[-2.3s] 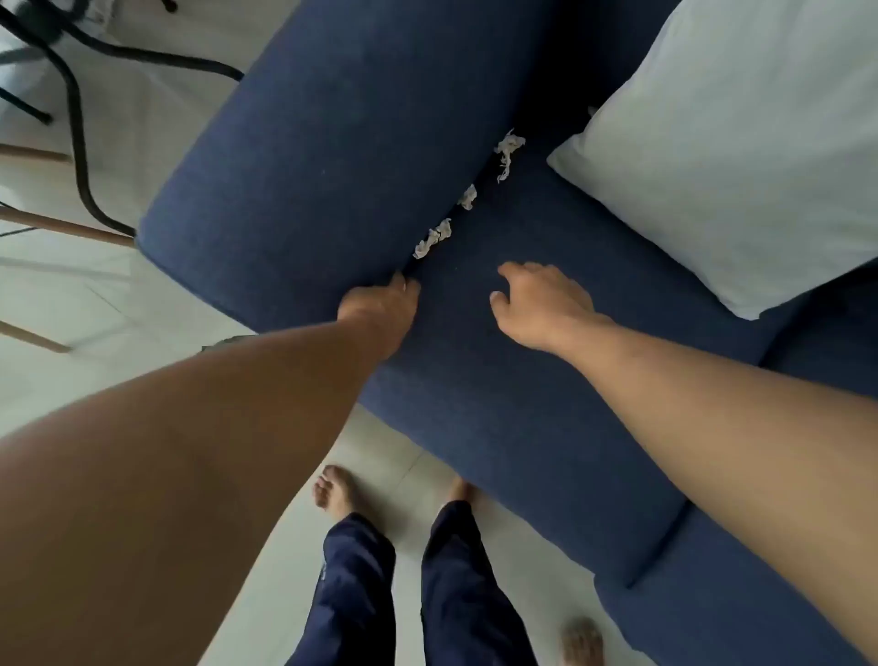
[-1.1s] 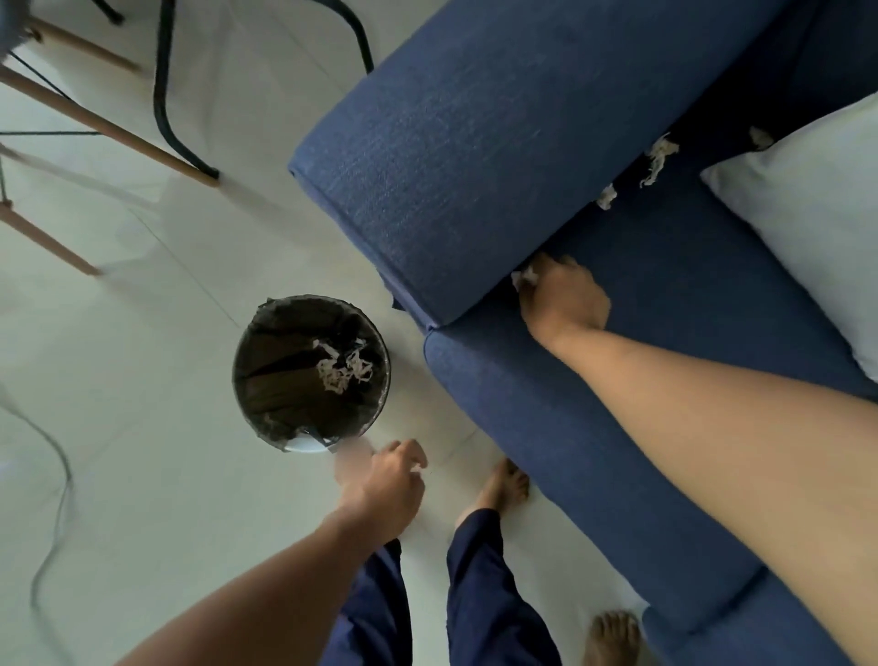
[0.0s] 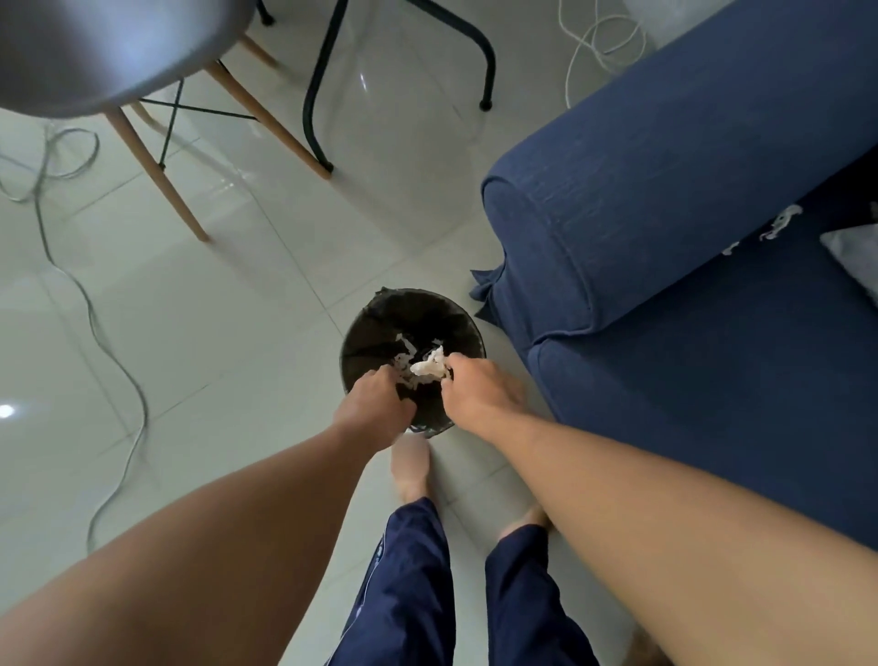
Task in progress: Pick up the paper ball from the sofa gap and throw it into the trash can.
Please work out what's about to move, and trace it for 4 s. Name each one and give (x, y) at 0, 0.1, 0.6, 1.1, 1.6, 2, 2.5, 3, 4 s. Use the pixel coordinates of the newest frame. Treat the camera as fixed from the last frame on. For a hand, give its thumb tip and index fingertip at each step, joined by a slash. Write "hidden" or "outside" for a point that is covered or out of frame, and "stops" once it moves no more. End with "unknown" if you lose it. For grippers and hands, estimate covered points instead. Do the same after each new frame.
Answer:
left hand: (404, 397)/(393, 372) (408, 398)/(397, 374) (536, 407)/(525, 390) (831, 516)/(809, 471) outside/(875, 453) (860, 352)/(840, 325) (823, 306)/(804, 283) (763, 276)/(777, 244) (757, 260)/(748, 252)
right hand: (450, 375)/(448, 361) (457, 382)/(452, 366) (599, 427)/(596, 423) outside outside outside outside outside/(875, 298) (799, 228)/(807, 201)

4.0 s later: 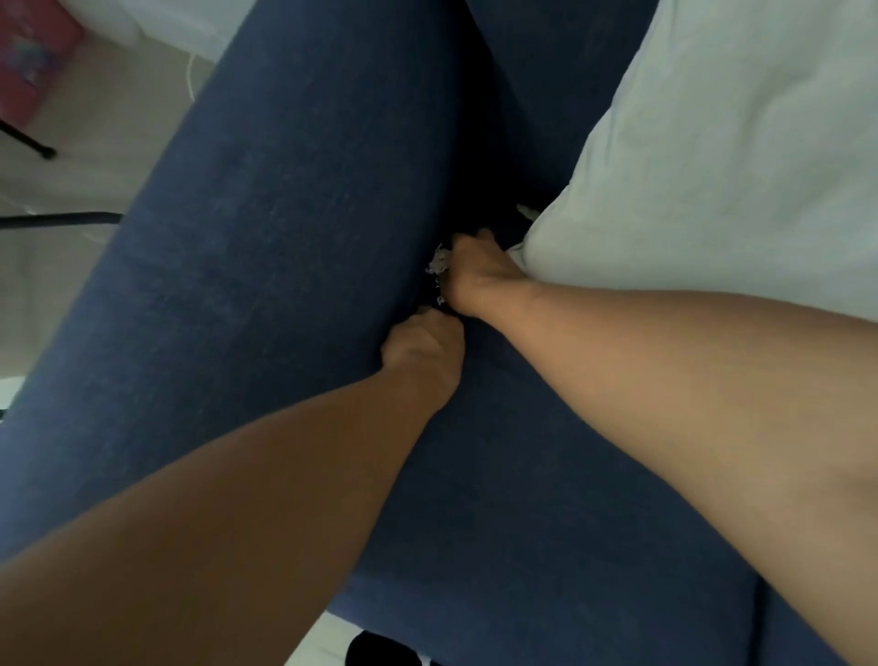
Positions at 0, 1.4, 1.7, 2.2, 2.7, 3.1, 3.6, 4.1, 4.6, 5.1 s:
crumpled white paper ball: hidden (496, 435) (527, 494) (471, 558) (390, 596) (375, 611) outside outside hidden hidden
crumpled white paper ball: (439, 264) (624, 454) (666, 517) (598, 531) (515, 465) (507, 519) (335, 624) outside outside hidden
left hand: (435, 341)/(431, 329) (479, 434)/(494, 438) (508, 490)/(526, 498) (449, 558)/(466, 559) (376, 595)/(391, 592) (360, 607)/(376, 602) outside outside outside outside
right hand: (455, 284)/(454, 246) (628, 461)/(612, 472) (671, 528)/(667, 537) (605, 533)/(610, 548) (535, 468)/(520, 473) (533, 526)/(512, 528) (349, 635)/(331, 644) outside outside outside/(230, 656)

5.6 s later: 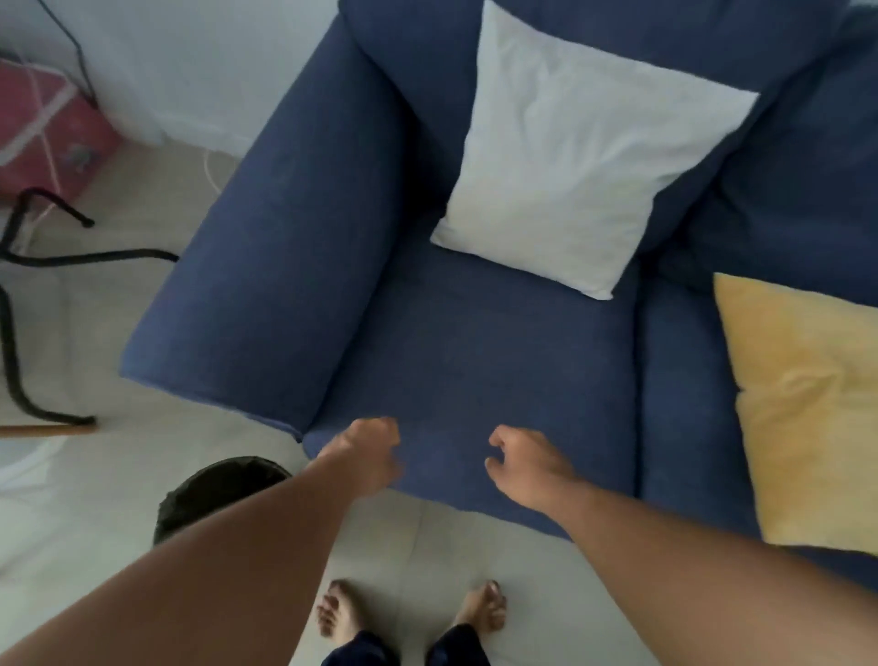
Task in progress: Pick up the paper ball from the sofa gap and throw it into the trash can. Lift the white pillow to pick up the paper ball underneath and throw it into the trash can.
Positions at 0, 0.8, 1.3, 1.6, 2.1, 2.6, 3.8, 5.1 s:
white pillow: (569, 158) (569, 158) (569, 158) (569, 158) (553, 216) (550, 292) (500, 333) (500, 333)
crumpled white paper ball: hidden hidden hidden hidden hidden (500, 204) (500, 204) (485, 217)
left hand: (398, 454)/(396, 435) (515, 351)/(511, 340) (514, 167)/(522, 155) (547, 94)/(561, 45) (530, 181)/(531, 143) (503, 287)/(519, 250) (484, 203)/(480, 206) (450, 206)/(450, 202)
right hand: (490, 456)/(492, 439) (602, 356)/(597, 348) (598, 182)/(593, 180) (644, 110)/(637, 103) (638, 99)/(644, 97) (573, 204)/(574, 217) (560, 267)/(566, 263) (485, 213)/(498, 221)

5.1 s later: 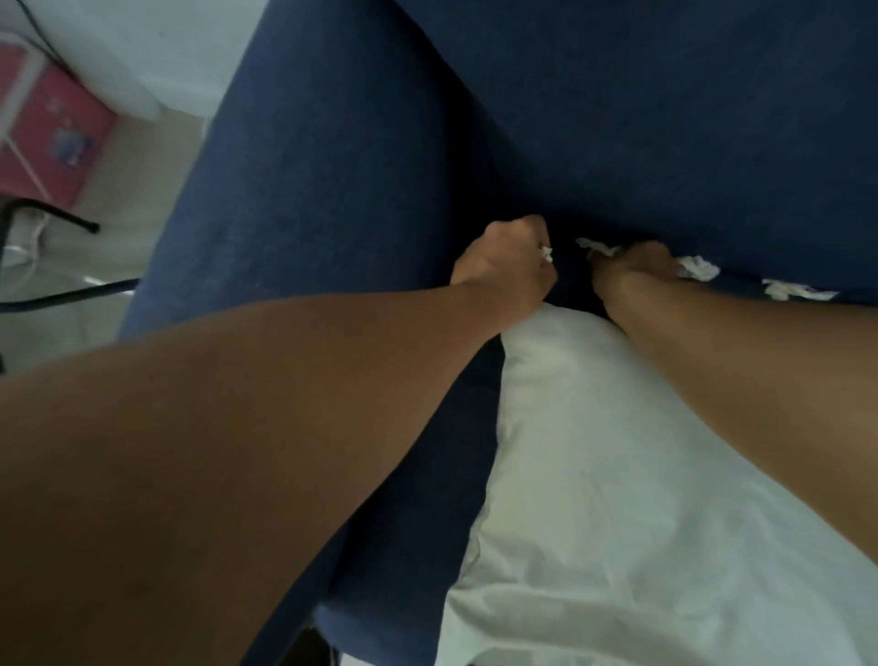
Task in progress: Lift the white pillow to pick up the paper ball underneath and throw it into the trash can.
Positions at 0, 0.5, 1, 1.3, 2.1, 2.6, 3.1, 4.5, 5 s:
crumpled white paper ball: (546, 254) (515, 283) (447, 477) outside hidden hidden hidden hidden hidden
crumpled white paper ball: (598, 249) (619, 270) (521, 443) (397, 649) outside outside hidden hidden hidden
left hand: (544, 259)/(544, 247) (513, 290)/(516, 281) (451, 444)/(450, 431) outside/(365, 647) outside outside outside (819, 326)/(761, 334) (757, 273)/(677, 271)
right hand: (599, 244)/(618, 250) (626, 268)/(634, 288) (536, 428)/(541, 434) (395, 629)/(408, 616) outside outside outside outside outside/(859, 326)

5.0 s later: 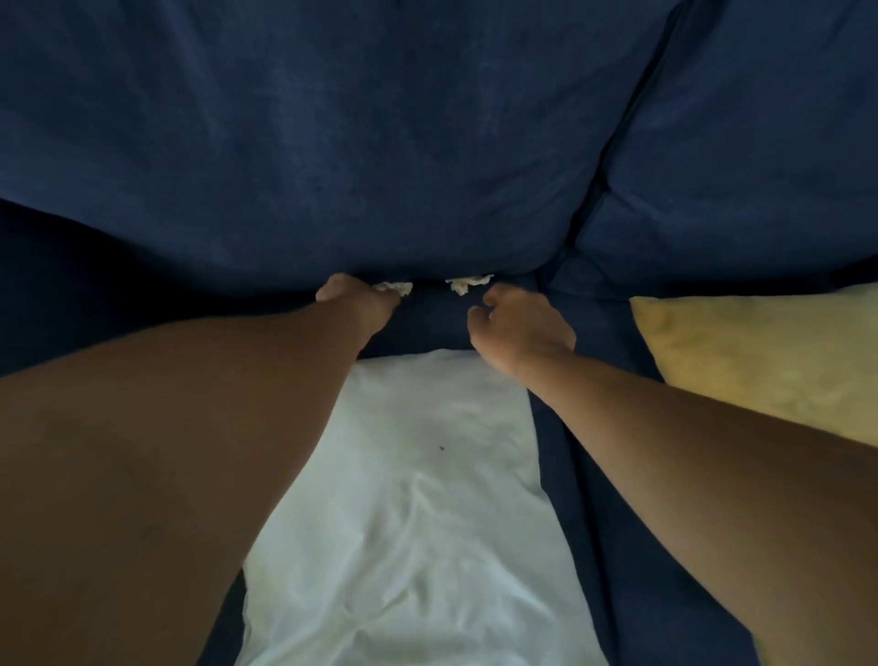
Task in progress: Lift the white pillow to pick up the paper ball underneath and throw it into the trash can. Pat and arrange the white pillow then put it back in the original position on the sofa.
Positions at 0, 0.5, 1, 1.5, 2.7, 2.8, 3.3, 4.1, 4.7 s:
crumpled white paper ball: (395, 288) (397, 302) (356, 329) (325, 366) outside outside outside hidden hidden
crumpled white paper ball: (468, 284) (460, 282) (454, 289) (431, 330) outside outside outside hidden hidden
left hand: (409, 289)/(366, 301) (386, 293)/(380, 302) (329, 310)/(328, 311) (296, 365)/(310, 358) outside outside outside outside outside
right hand: (481, 303)/(481, 308) (455, 286)/(471, 286) (450, 291)/(461, 300) (427, 330)/(443, 339) outside outside outside outside outside

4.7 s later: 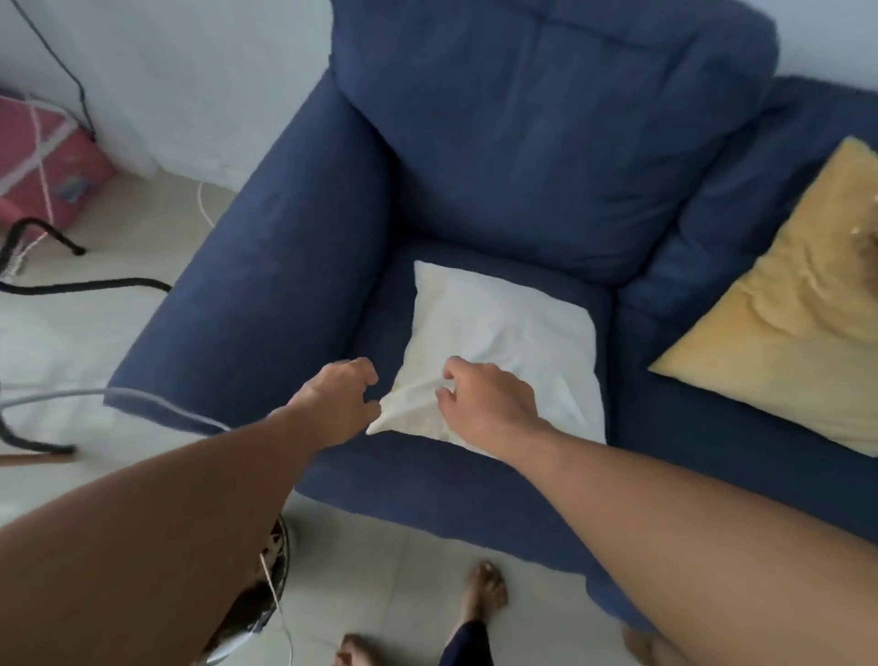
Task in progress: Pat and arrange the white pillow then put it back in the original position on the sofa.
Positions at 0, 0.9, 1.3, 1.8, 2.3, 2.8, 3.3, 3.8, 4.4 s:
white pillow: (501, 357) (501, 357) (496, 367) (488, 373) (497, 356) (537, 247) (546, 193) (538, 187) (545, 189)
left hand: (375, 401)/(372, 379) (473, 336)/(466, 326) (443, 331)/(434, 331) (437, 334)/(404, 351) (439, 306)/(422, 333) (450, 197)/(455, 217) (477, 104)/(465, 117) (473, 83)/(462, 99) (497, 88)/(459, 74)
right hand: (447, 380)/(453, 380) (588, 344)/(592, 348) (574, 359)/(584, 361) (557, 369)/(579, 364) (585, 330)/(587, 325) (663, 225)/(645, 236) (683, 156)/(671, 167) (672, 131)/(661, 154) (660, 140)/(694, 118)

